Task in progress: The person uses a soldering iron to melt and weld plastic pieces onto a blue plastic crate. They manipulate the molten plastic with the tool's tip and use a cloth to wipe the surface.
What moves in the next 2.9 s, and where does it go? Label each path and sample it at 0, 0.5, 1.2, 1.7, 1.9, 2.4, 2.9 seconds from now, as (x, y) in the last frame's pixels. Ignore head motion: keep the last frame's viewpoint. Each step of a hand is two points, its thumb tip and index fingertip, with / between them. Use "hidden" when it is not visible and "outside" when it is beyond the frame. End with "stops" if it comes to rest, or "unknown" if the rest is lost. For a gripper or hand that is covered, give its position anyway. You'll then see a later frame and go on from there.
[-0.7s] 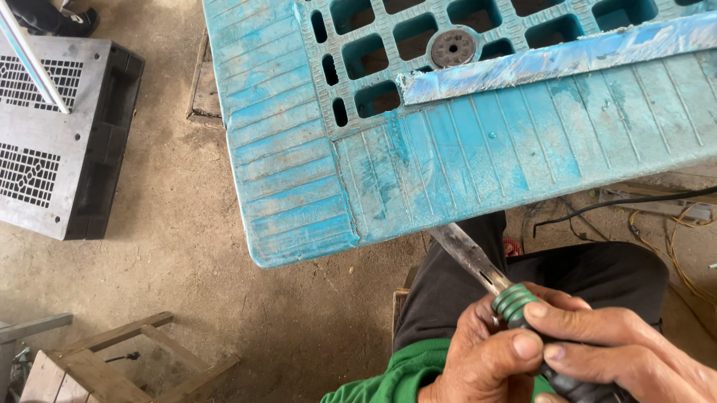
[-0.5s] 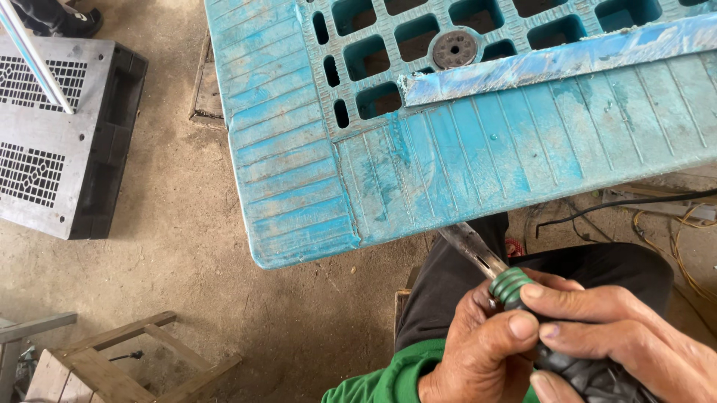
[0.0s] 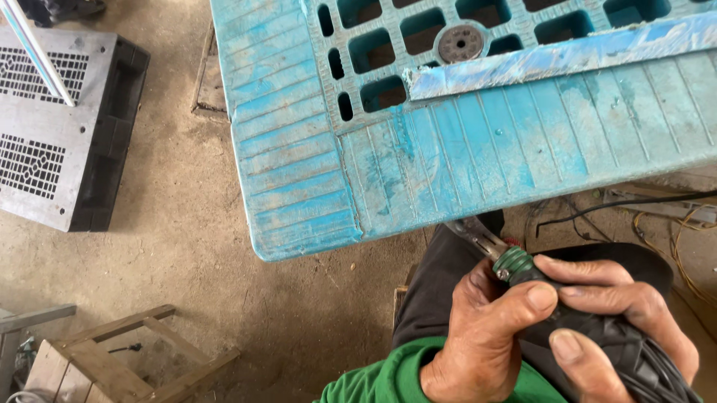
soldering iron with green and black handle: (513, 265) (495, 264) (533, 307) (518, 269) (507, 263) (535, 304) (508, 275)
left hand: (538, 289)/(535, 267) (498, 293)/(531, 274) (559, 343)/(558, 314) (532, 301)/(547, 278) (515, 295)/(539, 273) (556, 334)/(562, 309) (512, 304)/(538, 283)
right hand: (551, 321)/(562, 293) (512, 345)/(524, 314) (570, 366)/(585, 344) (545, 345)/(562, 306) (535, 340)/(548, 305) (568, 373)/(586, 336) (528, 356)/(543, 327)

